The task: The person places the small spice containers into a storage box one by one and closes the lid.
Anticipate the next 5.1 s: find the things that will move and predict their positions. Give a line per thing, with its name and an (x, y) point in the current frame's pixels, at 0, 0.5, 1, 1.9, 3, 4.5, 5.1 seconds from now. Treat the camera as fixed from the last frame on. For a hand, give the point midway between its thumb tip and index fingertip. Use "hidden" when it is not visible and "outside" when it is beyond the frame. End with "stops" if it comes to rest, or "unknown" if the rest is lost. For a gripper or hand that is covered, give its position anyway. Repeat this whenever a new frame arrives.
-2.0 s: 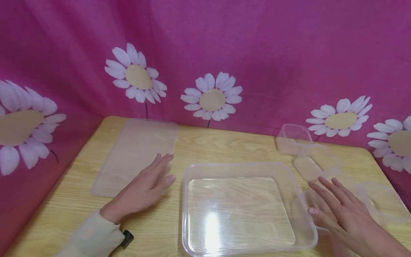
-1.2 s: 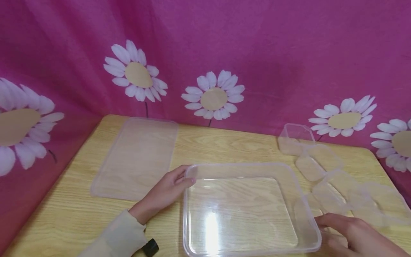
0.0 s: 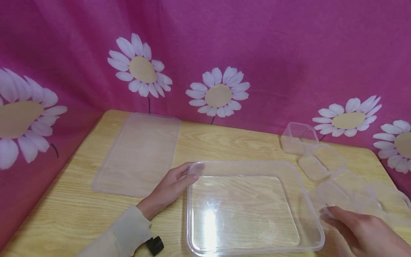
small clear plastic container: (329, 202) (337, 191) (322, 185) (268, 168) (223, 178) (207, 183) (207, 183)
right hand: (322, 216) (325, 205) (309, 204) (261, 188) (223, 195) (203, 198) (203, 198)

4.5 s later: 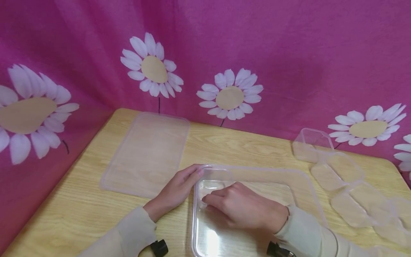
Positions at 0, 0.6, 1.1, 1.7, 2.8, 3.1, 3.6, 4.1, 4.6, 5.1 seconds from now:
right hand: (211, 203) (211, 203) (210, 203) (210, 204) (213, 197) (224, 186) (261, 168) (296, 172) (307, 172) (307, 153)

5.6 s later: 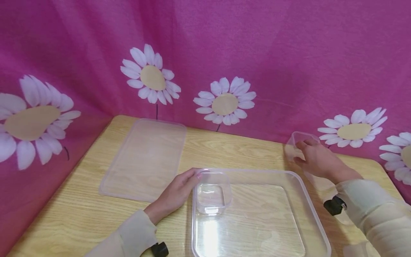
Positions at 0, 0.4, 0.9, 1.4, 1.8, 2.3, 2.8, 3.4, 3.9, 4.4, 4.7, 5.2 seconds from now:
small clear plastic container: (302, 148) (296, 147) (297, 147) (300, 141) (296, 143) (282, 156) (264, 182) (243, 212) (249, 217) (258, 212) (246, 223) (232, 233)
right hand: (293, 152) (292, 154) (291, 154) (294, 150) (290, 154) (276, 168) (263, 202) (245, 232) (251, 236) (254, 228) (242, 248) (228, 252)

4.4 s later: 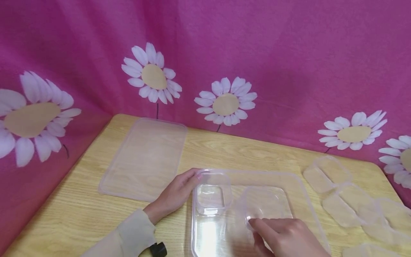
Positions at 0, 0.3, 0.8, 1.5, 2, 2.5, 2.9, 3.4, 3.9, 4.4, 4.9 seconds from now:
small clear plastic container: (259, 211) (247, 223) (233, 232) (219, 232) (215, 231) stops
right hand: (254, 227) (242, 248) (229, 252) (210, 254) (207, 255) (205, 256) outside stops

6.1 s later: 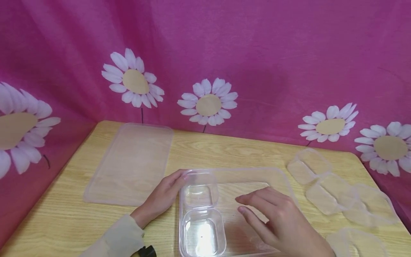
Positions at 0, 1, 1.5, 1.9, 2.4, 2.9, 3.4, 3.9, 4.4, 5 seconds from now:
small clear plastic container: (309, 166) (309, 166) (309, 166) (309, 166) (307, 166) (301, 169) (296, 170) (295, 171) (298, 166) (304, 159)
right hand: (238, 204) (292, 163) (309, 160) (300, 165) (294, 166) (289, 172) (284, 172) (285, 172) (288, 170) (295, 166)

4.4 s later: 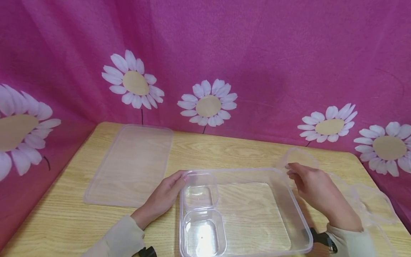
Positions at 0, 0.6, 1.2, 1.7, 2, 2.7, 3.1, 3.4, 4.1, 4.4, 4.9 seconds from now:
small clear plastic container: (297, 166) (304, 159) (298, 156) (276, 169) (264, 182) (245, 198) (238, 197) (236, 197) (233, 198) (235, 196) (234, 191)
right hand: (288, 170) (295, 166) (288, 165) (270, 184) (258, 197) (242, 210) (236, 213) (236, 213) (233, 214) (235, 210) (236, 203)

